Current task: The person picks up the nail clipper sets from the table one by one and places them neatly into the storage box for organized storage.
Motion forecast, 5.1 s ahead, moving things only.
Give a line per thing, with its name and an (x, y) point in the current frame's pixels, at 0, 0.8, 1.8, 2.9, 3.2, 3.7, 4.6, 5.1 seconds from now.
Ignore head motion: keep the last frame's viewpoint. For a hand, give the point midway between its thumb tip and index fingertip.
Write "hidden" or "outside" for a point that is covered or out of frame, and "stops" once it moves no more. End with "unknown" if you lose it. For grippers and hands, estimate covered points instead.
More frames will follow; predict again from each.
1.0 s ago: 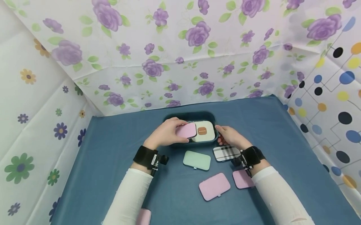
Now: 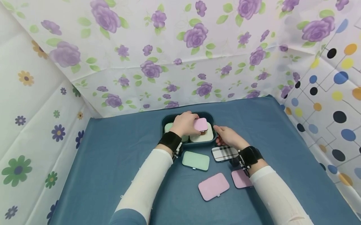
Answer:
left hand: (198, 125) (201, 123) (200, 123) (199, 124) (199, 123) (195, 119) (166, 145) (150, 181)

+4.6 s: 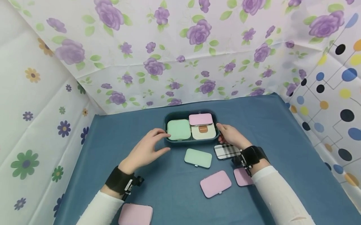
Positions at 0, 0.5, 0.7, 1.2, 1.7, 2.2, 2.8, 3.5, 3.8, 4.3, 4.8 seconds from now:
pink nail clipper case: (136, 214) (136, 214) (136, 214) (136, 214) (136, 216) (137, 216) (139, 213) (140, 212) (140, 207) (144, 192) (152, 183)
left hand: (169, 142) (152, 177) (149, 190) (146, 205) (142, 210) (139, 213) (138, 214) (139, 211) (139, 206) (144, 190) (152, 180)

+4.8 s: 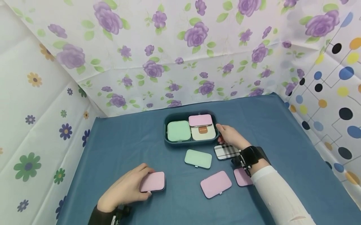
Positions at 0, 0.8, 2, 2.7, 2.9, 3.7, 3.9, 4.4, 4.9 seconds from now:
pink nail clipper case: (150, 182) (178, 153) (195, 129) (202, 131) stops
left hand: (152, 181) (179, 152) (195, 128) (201, 131) (200, 131) (198, 131) stops

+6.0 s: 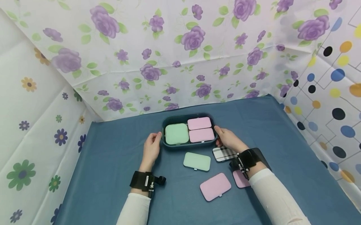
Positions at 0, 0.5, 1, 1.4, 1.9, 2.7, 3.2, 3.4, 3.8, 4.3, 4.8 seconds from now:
pink nail clipper case: (244, 178) (244, 178) (244, 178) (244, 178) (244, 178) (248, 175) (248, 177) (248, 176) (247, 174) (239, 162) (223, 154)
right hand: (212, 131) (212, 131) (212, 131) (216, 131) (242, 136) (239, 174) (239, 178) (238, 177) (238, 174) (230, 163) (216, 155)

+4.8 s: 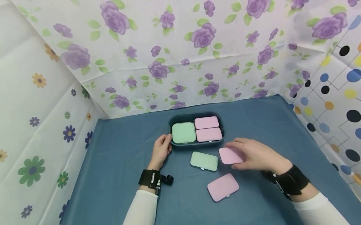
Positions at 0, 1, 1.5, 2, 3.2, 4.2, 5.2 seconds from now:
pink nail clipper case: (234, 155) (208, 133) (195, 128) (187, 126) (182, 124) stops
right hand: (224, 156) (200, 135) (189, 129) (181, 127) (176, 125) stops

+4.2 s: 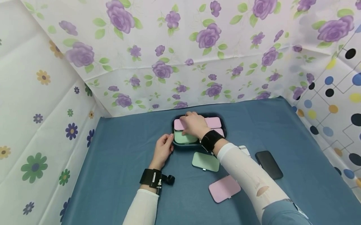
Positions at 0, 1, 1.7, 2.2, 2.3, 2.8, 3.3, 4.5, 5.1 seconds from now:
right hand: (179, 126) (181, 125) (199, 120) (212, 123) (214, 124) (224, 126) (240, 131) (260, 156) (261, 158)

